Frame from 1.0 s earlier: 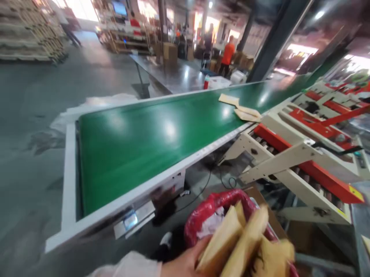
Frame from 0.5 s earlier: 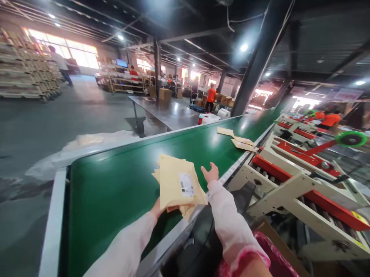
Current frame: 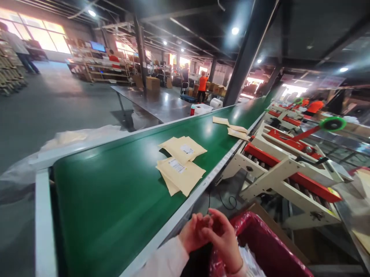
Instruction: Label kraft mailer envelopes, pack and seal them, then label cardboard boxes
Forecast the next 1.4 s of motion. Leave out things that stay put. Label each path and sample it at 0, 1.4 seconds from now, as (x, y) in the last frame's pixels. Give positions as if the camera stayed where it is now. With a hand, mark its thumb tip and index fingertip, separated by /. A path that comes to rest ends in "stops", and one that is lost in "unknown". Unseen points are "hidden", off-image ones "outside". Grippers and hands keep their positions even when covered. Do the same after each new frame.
left hand: (197, 216)/(202, 225) (221, 276)/(212, 266)
right hand: (203, 230)/(207, 212) (216, 272)/outside

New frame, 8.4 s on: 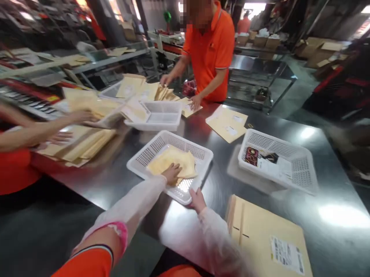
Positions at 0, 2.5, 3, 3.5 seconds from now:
labeled kraft mailer: (271, 240) (206, 237) (186, 235) (177, 225)
small yellow packet: (179, 162) (169, 230) hidden hidden
white adhesive liner strip: hidden hidden (162, 235) (116, 240)
left hand: (178, 178)/(182, 170) (163, 229)/(165, 231) (164, 201)/(165, 204) (120, 204)/(122, 205)
right hand: (190, 189)/(187, 187) (182, 235)/(185, 219) (175, 226)/(180, 211) (170, 229)/(171, 216)

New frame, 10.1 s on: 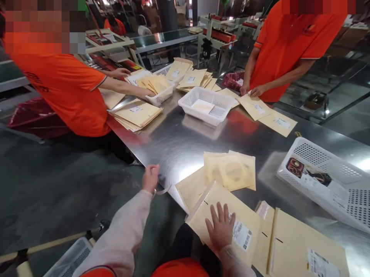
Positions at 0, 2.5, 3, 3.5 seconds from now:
labeled kraft mailer: (227, 223) (215, 245) hidden hidden
labeled kraft mailer: (308, 250) (245, 229) (236, 231) (232, 228)
white adhesive liner strip: hidden hidden (204, 217) (180, 178)
right hand: (208, 218)/(211, 205) (222, 217)/(223, 205) (218, 215)/(222, 204) (216, 227)/(219, 213)

